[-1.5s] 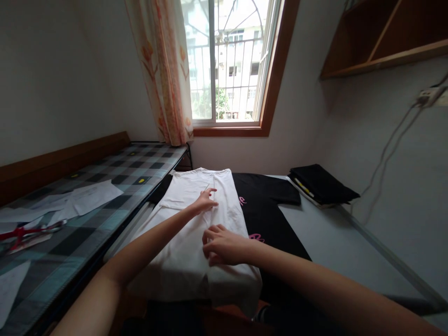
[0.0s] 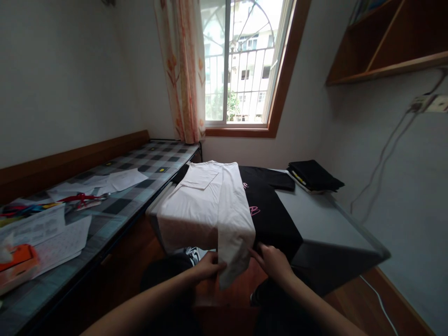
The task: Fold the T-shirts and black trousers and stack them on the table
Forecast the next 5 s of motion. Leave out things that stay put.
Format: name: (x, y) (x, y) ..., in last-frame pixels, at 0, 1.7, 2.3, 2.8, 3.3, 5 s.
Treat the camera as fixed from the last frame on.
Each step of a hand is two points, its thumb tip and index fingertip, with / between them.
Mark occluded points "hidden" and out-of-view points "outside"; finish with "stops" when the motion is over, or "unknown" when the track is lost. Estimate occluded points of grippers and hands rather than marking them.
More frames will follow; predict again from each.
white T-shirt: (210, 203) (207, 208) (214, 202) (214, 203) (215, 199) (221, 195)
left hand: (229, 266)/(229, 265) (173, 241)/(166, 251) (194, 213)/(187, 223) (187, 183)/(185, 184) (192, 170)/(189, 170) (221, 171)/(221, 165)
right hand: (249, 249)/(254, 253) (225, 285)/(232, 286) (181, 224)/(192, 237) (187, 249)/(197, 256) (214, 252)/(223, 248) (215, 205)/(213, 207)

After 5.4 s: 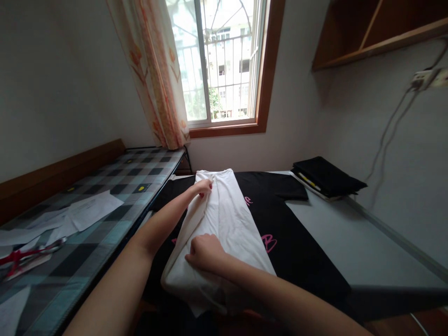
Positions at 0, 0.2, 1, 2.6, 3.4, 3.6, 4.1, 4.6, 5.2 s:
left hand: (210, 194)/(212, 191) (211, 189)/(211, 187) (215, 194)/(213, 186) (221, 184)/(217, 180) (218, 181)/(219, 176) (221, 178)/(219, 176) (214, 187)/(215, 182) (211, 203)/(213, 195) (198, 219)/(200, 210)
right hand: (187, 259)/(193, 256) (184, 253)/(189, 251) (216, 248)/(220, 253) (211, 217)/(213, 220) (216, 219)/(218, 223) (216, 217)/(218, 222) (217, 215)/(218, 220) (216, 215)/(219, 220) (209, 259)/(214, 257)

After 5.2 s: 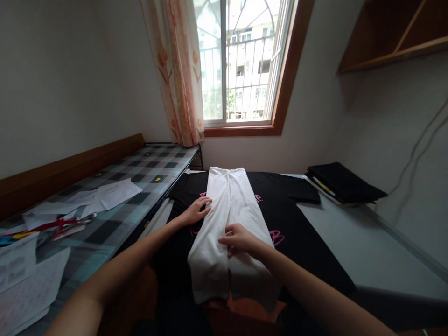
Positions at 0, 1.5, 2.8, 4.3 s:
white T-shirt: (227, 219) (233, 237) (236, 235) (234, 221)
left hand: (210, 209)/(213, 201) (201, 273)/(197, 269) (216, 242)/(220, 228) (251, 239)/(253, 217)

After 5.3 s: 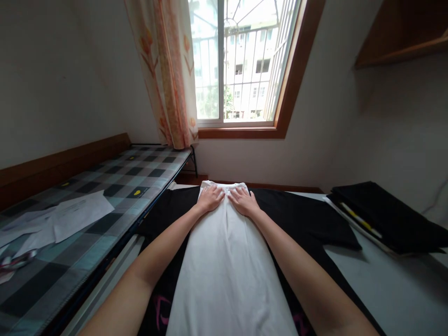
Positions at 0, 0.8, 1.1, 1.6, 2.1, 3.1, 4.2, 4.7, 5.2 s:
white T-shirt: (227, 252) (226, 251) (228, 244) (230, 243) (228, 249) (232, 277) (232, 310) (232, 321) (236, 297)
left hand: (223, 195)/(222, 188) (208, 180)/(205, 181) (208, 169)/(206, 171) (211, 178)/(211, 175) (224, 204)/(228, 196) (234, 303)/(241, 263) outside outside unknown
right hand: (229, 196)/(230, 190) (242, 181)/(243, 183) (246, 169)/(246, 170) (245, 180)/(245, 179) (235, 196)/(234, 188) (241, 282)/(236, 252) outside outside outside

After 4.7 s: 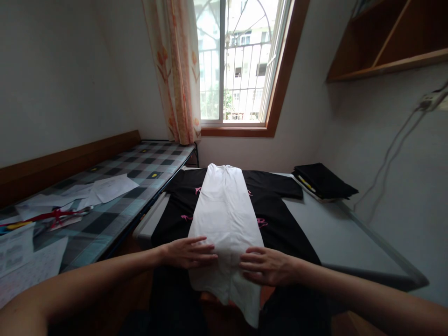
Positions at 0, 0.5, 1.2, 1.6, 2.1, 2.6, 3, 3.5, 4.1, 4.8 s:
white T-shirt: (225, 215) (227, 196) (226, 198) stops
right hand: (255, 277)/(241, 285) (250, 208)/(246, 212) (250, 215)/(254, 199) (253, 214)/(257, 202) (250, 205)/(256, 195) (248, 206)/(245, 199) (250, 217)/(250, 206) (252, 224)/(250, 214) (251, 217)/(249, 207) (255, 220)/(251, 214)

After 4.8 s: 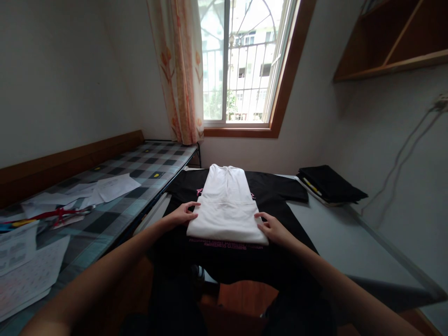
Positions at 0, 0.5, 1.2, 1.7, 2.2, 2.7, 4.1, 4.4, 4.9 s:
white T-shirt: (227, 203) (228, 204) (228, 203) (227, 209) (228, 213) (228, 211) (228, 209) stops
left hand: (201, 217)/(200, 206) (203, 208)/(200, 201) (229, 216)/(236, 206) (221, 182)/(221, 177) (216, 170)/(213, 166) (217, 163)/(212, 158) (209, 188)/(209, 185) (207, 191)/(206, 186) (202, 206)/(199, 199)
right hand: (257, 225)/(254, 218) (255, 215)/(251, 210) (242, 212)/(234, 203) (242, 183)/(241, 180) (239, 171)/(240, 170) unknown

